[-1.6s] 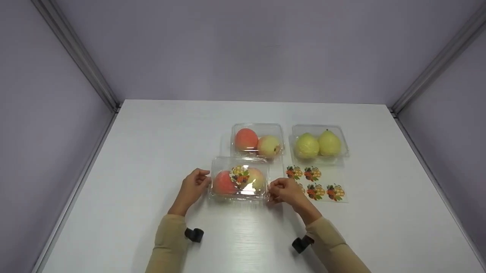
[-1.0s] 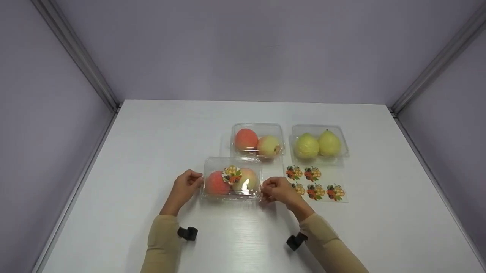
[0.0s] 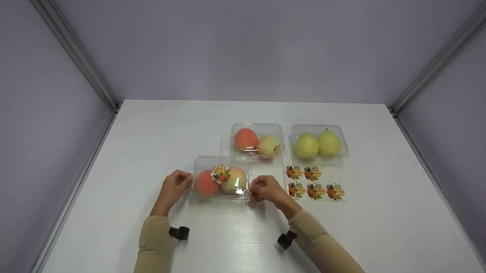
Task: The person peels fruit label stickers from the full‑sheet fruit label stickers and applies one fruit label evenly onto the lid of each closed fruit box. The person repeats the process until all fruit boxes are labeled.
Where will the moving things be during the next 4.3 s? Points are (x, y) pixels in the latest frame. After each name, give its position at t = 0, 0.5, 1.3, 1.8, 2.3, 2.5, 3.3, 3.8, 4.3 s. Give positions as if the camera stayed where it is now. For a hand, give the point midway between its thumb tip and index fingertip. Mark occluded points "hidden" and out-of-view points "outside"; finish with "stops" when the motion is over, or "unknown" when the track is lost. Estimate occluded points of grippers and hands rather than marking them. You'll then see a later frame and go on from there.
clear plastic box of two peaches: (221, 179) (216, 179) (206, 178) (203, 177) (201, 175) (200, 175) (200, 169) stops
left hand: (193, 175) (188, 175) (178, 173) (175, 172) (173, 171) (173, 171) (172, 166) (172, 165) (172, 171)
right hand: (251, 187) (245, 187) (236, 186) (232, 184) (231, 182) (230, 182) (229, 175) (228, 173) (228, 177)

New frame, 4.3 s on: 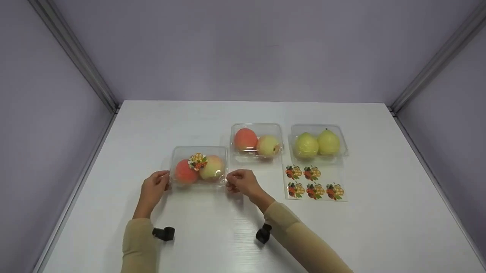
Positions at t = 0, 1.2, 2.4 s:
right hand: (228, 177) (234, 190) (238, 190)

